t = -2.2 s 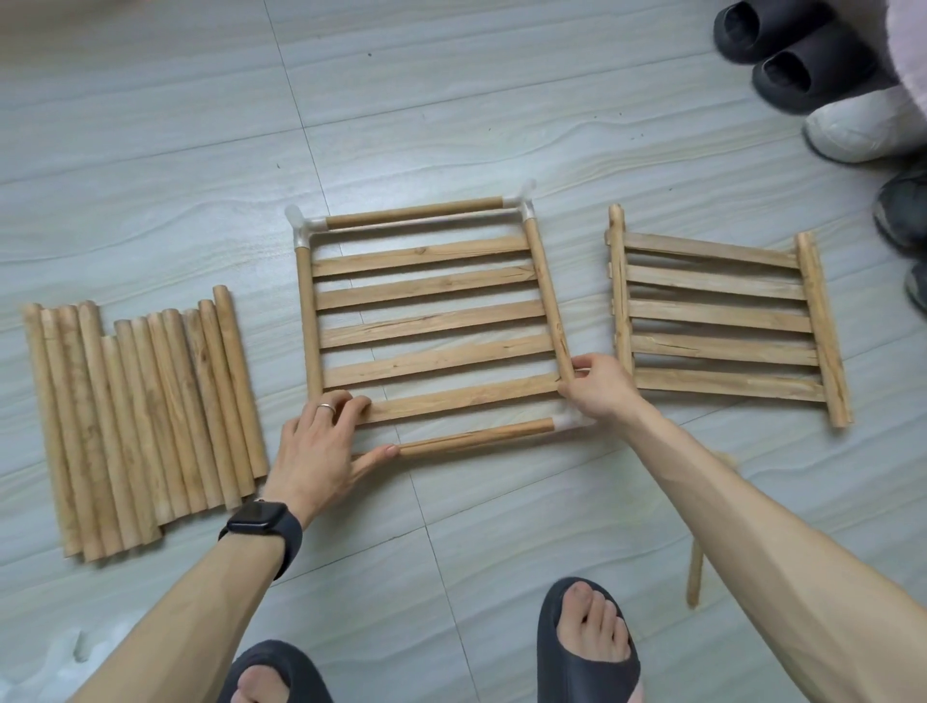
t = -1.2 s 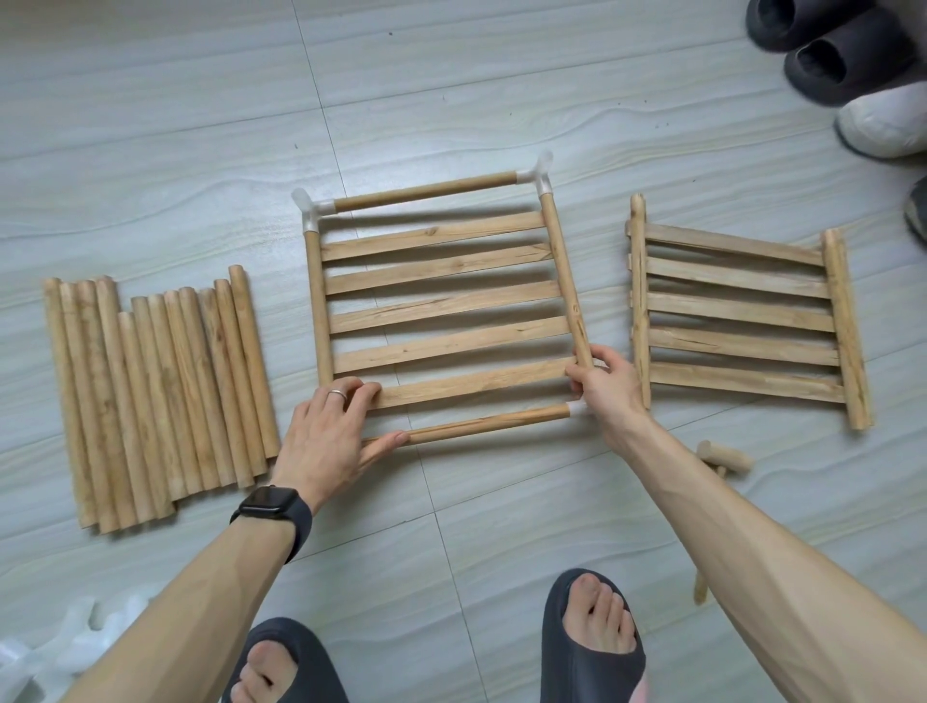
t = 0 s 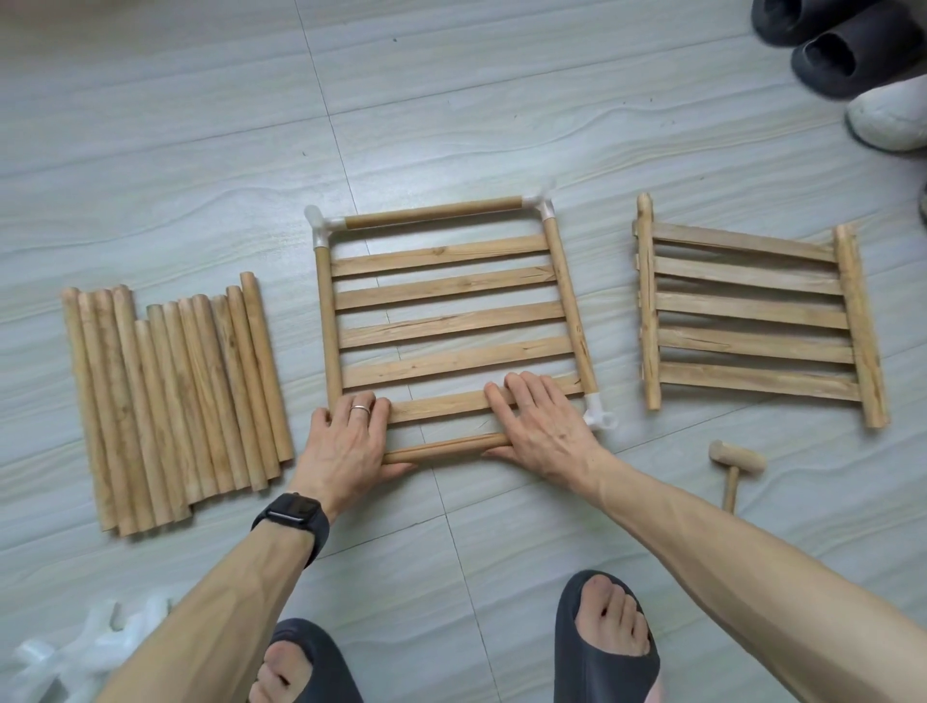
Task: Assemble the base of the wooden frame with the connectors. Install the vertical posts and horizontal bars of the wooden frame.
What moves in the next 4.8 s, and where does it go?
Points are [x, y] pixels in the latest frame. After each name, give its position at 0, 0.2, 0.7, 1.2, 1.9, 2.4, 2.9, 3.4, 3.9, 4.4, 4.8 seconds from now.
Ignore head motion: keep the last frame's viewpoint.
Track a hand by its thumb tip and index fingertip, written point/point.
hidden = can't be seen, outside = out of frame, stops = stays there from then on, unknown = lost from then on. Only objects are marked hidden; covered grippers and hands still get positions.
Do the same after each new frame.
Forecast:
slatted wooden frame with white corners: [452, 330] [456, 332] [450, 432] stops
round wooden dowel: [162, 420] [162, 420] [162, 420] [162, 420] [162, 420] [162, 420] [162, 420] [166, 413] [287, 351] [293, 248] [260, 260]
left hand: [408, 469]/[370, 413] [421, 458]/[383, 415] [406, 429]/[363, 371] [418, 431]/[371, 360] [331, 421]/[331, 378] [106, 456]/[74, 447] [169, 433]/[134, 421] [165, 448]/[147, 449] [253, 409]/[245, 410] [331, 407]/[289, 357] [332, 407]/[290, 359]
right hand: [486, 452]/[503, 388] [484, 456]/[502, 393] [461, 424]/[479, 356] [462, 421]/[477, 348] [420, 454]/[399, 371] [412, 469]/[395, 383] [411, 471]/[394, 383] [408, 472]/[394, 383] [278, 390]/[332, 339] [282, 190]/[319, 213] [243, 213]/[282, 224]

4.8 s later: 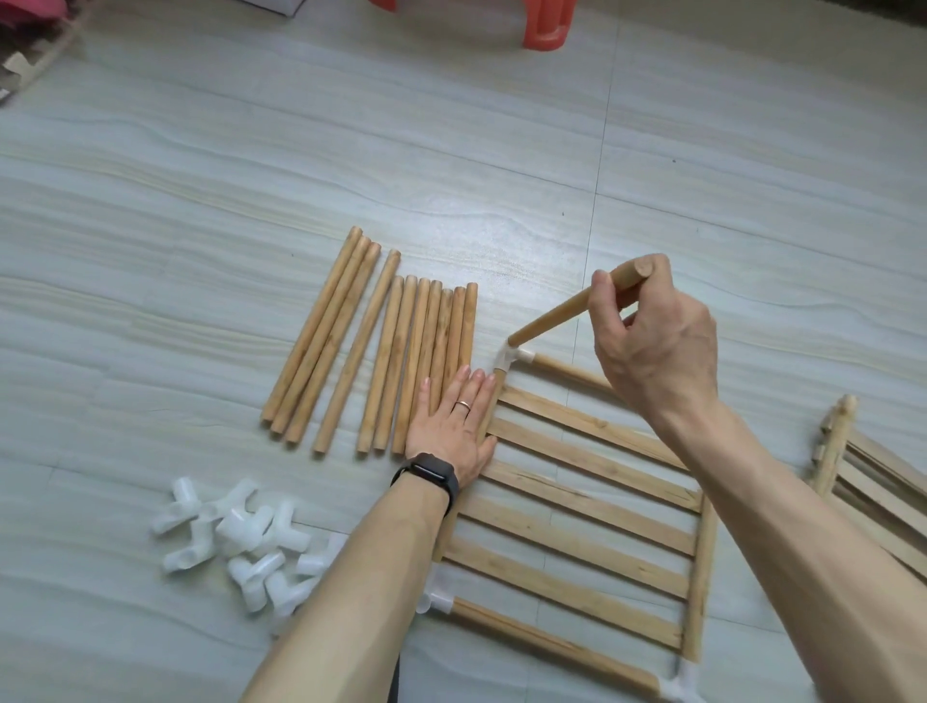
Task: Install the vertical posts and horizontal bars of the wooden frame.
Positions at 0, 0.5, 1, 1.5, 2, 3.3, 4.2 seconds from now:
round wooden dowel: [577, 306] [547, 296] [542, 298] [543, 296] [624, 226] stops
round wooden dowel: [381, 364] [381, 364] [381, 364] [393, 337] [659, 393] outside outside
left hand: [494, 428]/[485, 370] [494, 427]/[485, 371] [410, 369]/[393, 344] [381, 355]/[370, 350] [585, 431]/[582, 414] [605, 555]/[600, 447] [606, 554]/[601, 445]
right hand: [602, 272]/[620, 292] [550, 257]/[572, 272] [546, 267]/[565, 278] [548, 266]/[566, 277] [632, 381]/[618, 399] outside/[921, 476] [886, 375]/[864, 404]

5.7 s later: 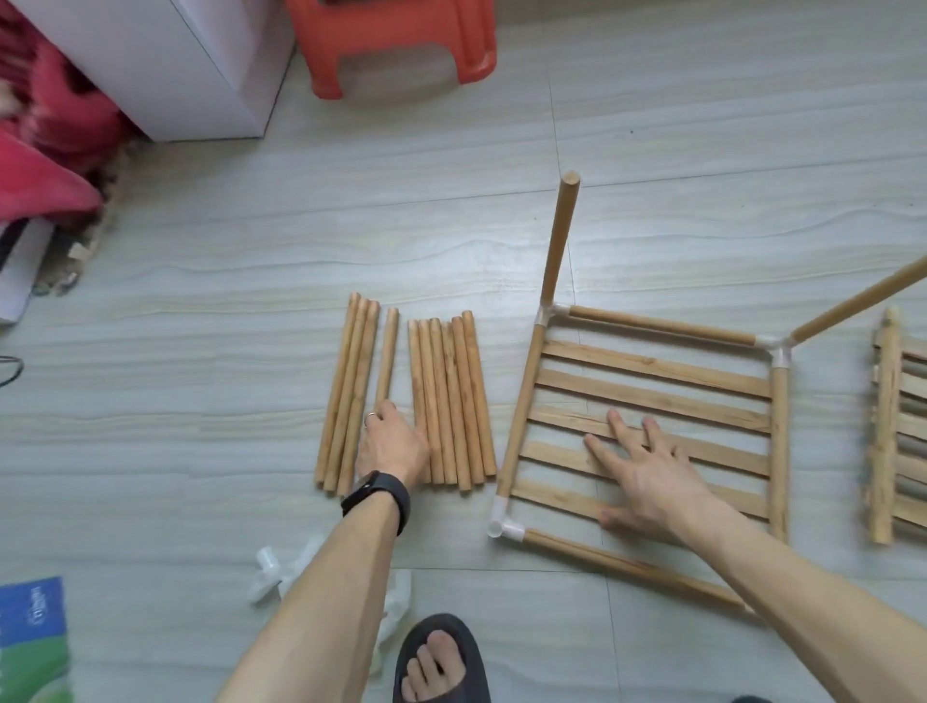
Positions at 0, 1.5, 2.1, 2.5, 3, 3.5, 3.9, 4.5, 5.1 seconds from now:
round wooden dowel: [420, 401] [640, 463] [625, 473] [626, 472] [562, 494] [559, 511] [554, 517] [543, 511] [543, 511]
round wooden dowel: [432, 401] [432, 401] [432, 401] [432, 401] [432, 401] [432, 401] [427, 399] [499, 326] outside
left hand: [416, 418]/[391, 411] [530, 519]/[529, 465] [549, 502]/[541, 472] [548, 502]/[542, 474] [541, 502]/[543, 481] [510, 487]/[534, 459] [432, 465]/[411, 462] [474, 414]/[472, 431] outside
right hand: [598, 510]/[586, 428] [594, 467]/[602, 476] [584, 478]/[590, 490] [587, 473]/[593, 488] [524, 498]/[553, 503] [522, 505]/[549, 512] [523, 505]/[550, 509] [534, 508]/[562, 491] outside

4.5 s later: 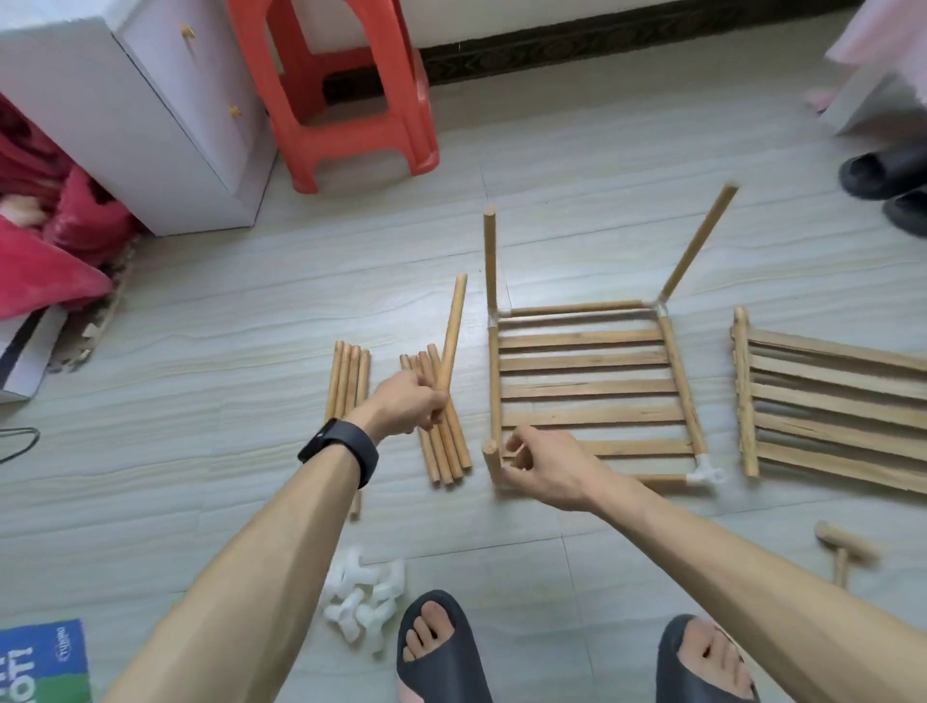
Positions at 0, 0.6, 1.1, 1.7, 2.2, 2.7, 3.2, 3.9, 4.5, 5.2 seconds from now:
round wooden dowel: [452, 342] [757, 435] [850, 462] [803, 462] [773, 469] [774, 471] hidden hidden hidden hidden
white plastic corner connector: hidden hidden hidden hidden hidden hidden hidden [273, 576] [296, 556] [435, 242]
left hand: [439, 403]/[438, 415] [763, 396]/[734, 428] [594, 488]/[599, 464] [579, 480]/[597, 459] [570, 484]/[597, 460] [613, 444]/[606, 446] [426, 349]/[427, 347] [319, 592]/[297, 558] [303, 561]/[307, 554] [418, 215]/[433, 214]
right hand: [485, 457]/[508, 453] [748, 432]/[766, 454] [833, 440]/[805, 455] [786, 446]/[763, 462] [755, 457]/[733, 467] [762, 456]/[730, 484] [690, 403]/[780, 382] [465, 455]/[477, 456] [471, 543]/[500, 544] [457, 247]/[444, 235]

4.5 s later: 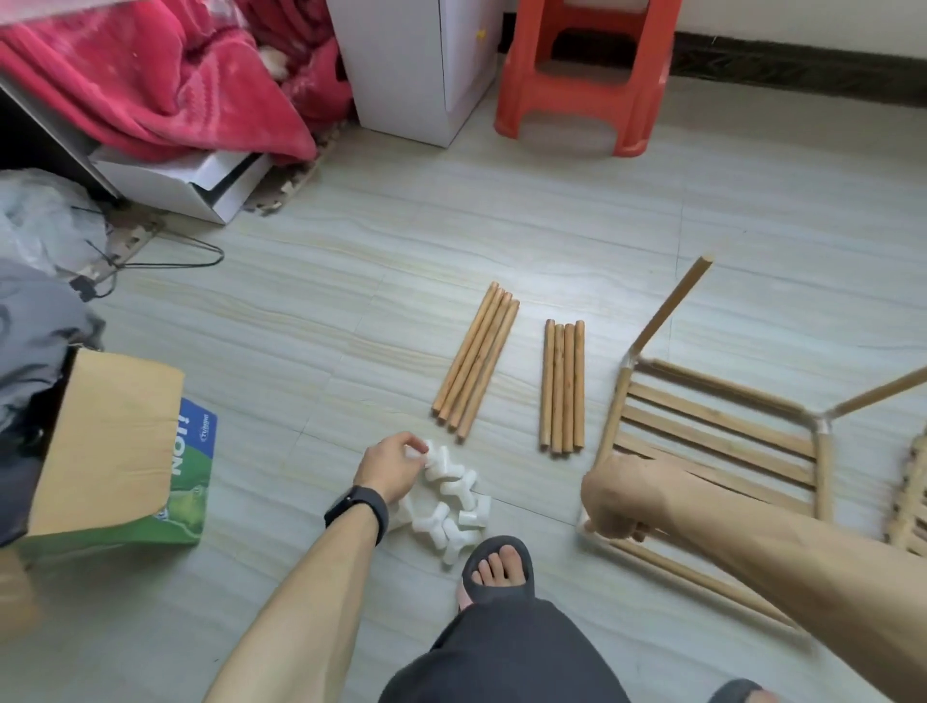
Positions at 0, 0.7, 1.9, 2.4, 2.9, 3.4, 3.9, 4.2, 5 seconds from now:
white plastic corner connector: [416, 451] [827, 218] [698, 267] [695, 296] [704, 306] stops
left hand: [421, 457]/[425, 453] [846, 185]/[829, 191] [710, 255]/[691, 275] [706, 283]/[690, 300] [716, 281]/[703, 306] [720, 284]/[705, 305] [538, 352]/[522, 356] [456, 467]/[442, 449] [616, 366]/[595, 349]
right hand: [602, 513]/[629, 528] [865, 231]/[833, 216] [785, 303]/[783, 290] [702, 359]/[680, 312] [704, 367]/[680, 312] [701, 370]/[680, 313] [647, 440]/[628, 415] [627, 502]/[582, 466] [627, 391]/[620, 346]

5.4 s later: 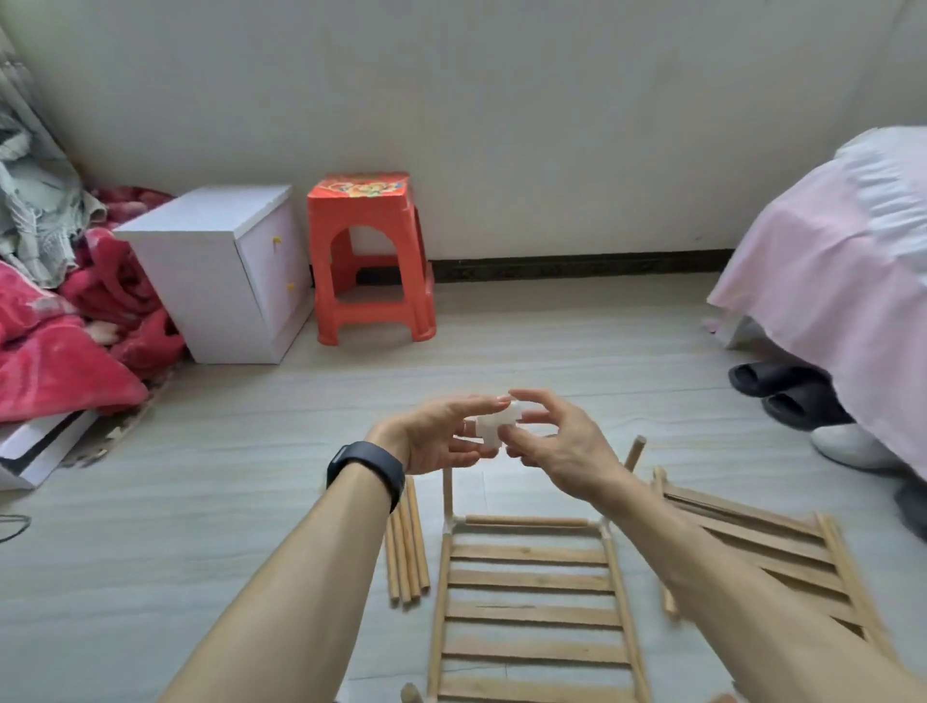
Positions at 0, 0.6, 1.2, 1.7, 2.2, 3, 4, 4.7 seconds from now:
white plastic corner connector: [505, 419] [556, 436] [561, 449] [572, 456] [615, 416] [643, 428] [633, 434] [639, 437]
white plastic corner connector: [485, 433] [531, 448] [499, 447] [526, 466] hidden hidden hidden [488, 434]
left hand: [512, 405]/[510, 419] [554, 418]/[549, 439] [512, 430]/[529, 443] [557, 431]/[553, 455] [492, 430]/[487, 428] [429, 467]/[446, 419] [429, 468]/[447, 420] [475, 407]/[501, 427]
right hand: [499, 431]/[506, 395] [559, 432]/[564, 414] [574, 420]/[569, 431] [571, 418]/[565, 433] [619, 402]/[611, 407] [651, 423]/[644, 428] [641, 425]/[634, 432] [482, 408]/[488, 433]

